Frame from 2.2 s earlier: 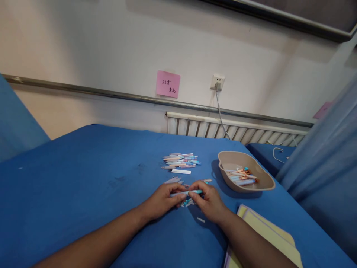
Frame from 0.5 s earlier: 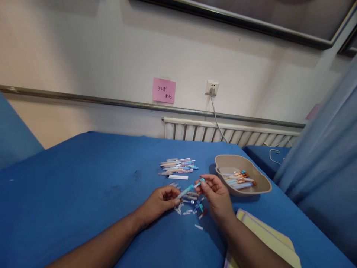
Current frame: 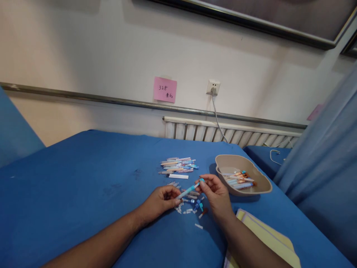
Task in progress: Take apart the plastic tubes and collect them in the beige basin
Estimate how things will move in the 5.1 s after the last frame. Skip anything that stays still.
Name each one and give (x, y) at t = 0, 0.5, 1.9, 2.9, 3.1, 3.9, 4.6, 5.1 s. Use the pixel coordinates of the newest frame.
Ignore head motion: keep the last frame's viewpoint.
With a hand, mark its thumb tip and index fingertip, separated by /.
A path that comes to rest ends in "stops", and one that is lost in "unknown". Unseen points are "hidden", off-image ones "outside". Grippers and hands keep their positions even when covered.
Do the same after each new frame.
light blue plastic pen tube: (186, 192) (187, 192) (188, 192) (188, 194) (189, 193) (192, 183) (250, 158) (243, 172)
small turquoise pen cap: (200, 182) (200, 182) (199, 182) (198, 186) (199, 184) (199, 173) (260, 152) (252, 171)
left hand: (183, 203)/(181, 201) (183, 202)/(181, 200) (184, 201)/(184, 204) (186, 204)/(183, 203) (185, 202)/(183, 203) (191, 195)/(188, 194) (246, 165)/(242, 166) (239, 174)/(235, 171)
right hand: (201, 182)/(201, 178) (200, 184)/(201, 179) (199, 183)/(196, 177) (198, 184)/(198, 186) (201, 183)/(194, 182) (205, 176)/(193, 181) (188, 191)/(182, 187) unknown

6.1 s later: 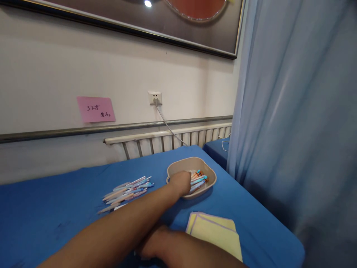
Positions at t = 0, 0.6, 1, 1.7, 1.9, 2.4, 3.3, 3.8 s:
thin white refill tube: (128, 213) (128, 213) (128, 213) (128, 213) (128, 213) (127, 218) (147, 219) (152, 214)
left hand: (190, 185)/(188, 182) (189, 181)/(188, 182) (136, 202)/(140, 199) (102, 228)/(107, 224) (104, 229)/(109, 223) (106, 228)/(114, 223) (119, 239)/(123, 242) (99, 243)/(108, 240)
right hand: (133, 249)/(119, 238) (132, 246)/(118, 242) (138, 216)/(134, 219) (149, 221)/(150, 225) (150, 217)/(151, 221) (147, 221)/(148, 224) (136, 223)/(138, 225) (140, 218)/(144, 219)

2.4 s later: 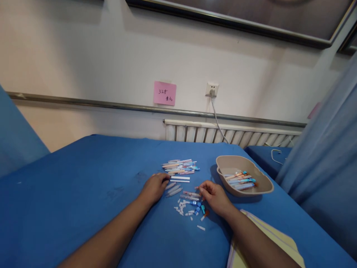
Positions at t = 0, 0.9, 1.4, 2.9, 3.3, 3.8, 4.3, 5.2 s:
thin white refill tube: (179, 181) (202, 188) (204, 186) (205, 183) (205, 184) (203, 186) (203, 188) (210, 182)
left hand: (168, 181)/(172, 180) (182, 192)/(184, 196) (166, 190)/(171, 190) (187, 192)/(184, 193) (188, 193)/(184, 194) (188, 193)/(184, 194) (190, 193)/(185, 193) (172, 176)/(169, 180)
right hand: (200, 189)/(200, 192) (200, 186)/(197, 189) (201, 184)/(199, 187) (205, 181)/(202, 183) (205, 181)/(201, 184) (201, 184)/(199, 187) (199, 187)/(194, 190) (203, 183)/(199, 185)

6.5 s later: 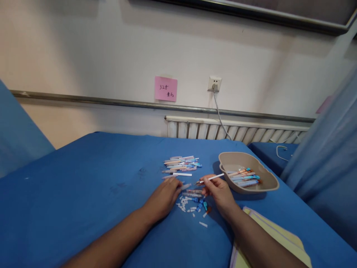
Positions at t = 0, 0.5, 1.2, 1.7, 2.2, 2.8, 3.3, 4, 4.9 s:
thin white refill tube: (211, 178) (212, 178) (206, 181) (200, 188) (201, 187) (194, 181) (205, 181) (210, 177) (207, 183)
translucent pen barrel: (185, 187) (187, 186) (192, 192) (191, 195) (193, 196) (186, 195) (187, 202) (184, 196) hidden
left hand: (183, 190)/(183, 191) (183, 189)/(185, 191) (192, 194)/(193, 195) (195, 196)/(196, 198) (195, 195)/(195, 201) (189, 190)/(193, 195) (191, 193)/(195, 201) (188, 190)/(191, 198) (178, 187)/(176, 186)
right hand: (205, 179)/(202, 181) (205, 178)/(202, 180) (199, 184)/(196, 185) (208, 175)/(202, 179) (212, 176)/(206, 174) (200, 184)/(196, 181) (206, 179)/(204, 183) (210, 176)/(208, 181) (207, 179)/(205, 185)

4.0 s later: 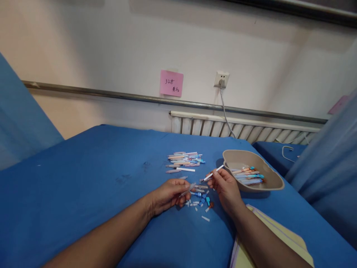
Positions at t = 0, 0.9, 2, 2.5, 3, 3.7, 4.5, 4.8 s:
thin white refill tube: (214, 173) (210, 178) (209, 178) (209, 178) (209, 177) (205, 179) (195, 191) (196, 191)
translucent pen barrel: (187, 190) hidden hidden hidden (184, 183) (189, 188) (188, 196) (188, 197)
left hand: (191, 184)/(194, 192) (181, 181)/(179, 179) (184, 180)/(182, 181) (186, 184)/(182, 187) (189, 181)/(184, 181) (194, 185)/(192, 189) (196, 187)/(200, 195) (197, 189)/(201, 196)
right hand: (214, 171)/(211, 176) (211, 174)/(209, 180) (209, 174)/(207, 180) (209, 175)/(207, 180) (209, 175)/(208, 178) (204, 180)/(204, 181) (207, 178)/(198, 181) (206, 179)/(197, 179)

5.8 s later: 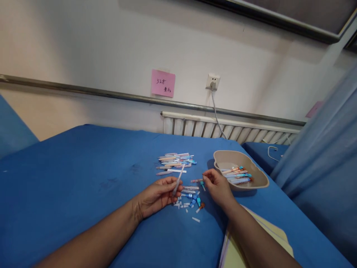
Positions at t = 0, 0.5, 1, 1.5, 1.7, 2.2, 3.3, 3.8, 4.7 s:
thin white refill tube: (180, 177) (179, 177) (176, 175) (176, 175) (177, 174) (181, 176) (181, 187) (183, 189) (183, 185)
pink patterned pen tube: (197, 181) (197, 182) (197, 182) (198, 184) (198, 184) (199, 173) (192, 186) stops
right hand: (204, 177)/(203, 177) (202, 184)/(201, 182) (201, 186)/(197, 179) (201, 185)/(199, 183) (202, 185)/(199, 182) (202, 174)/(198, 174) (194, 185)/(189, 185) stops

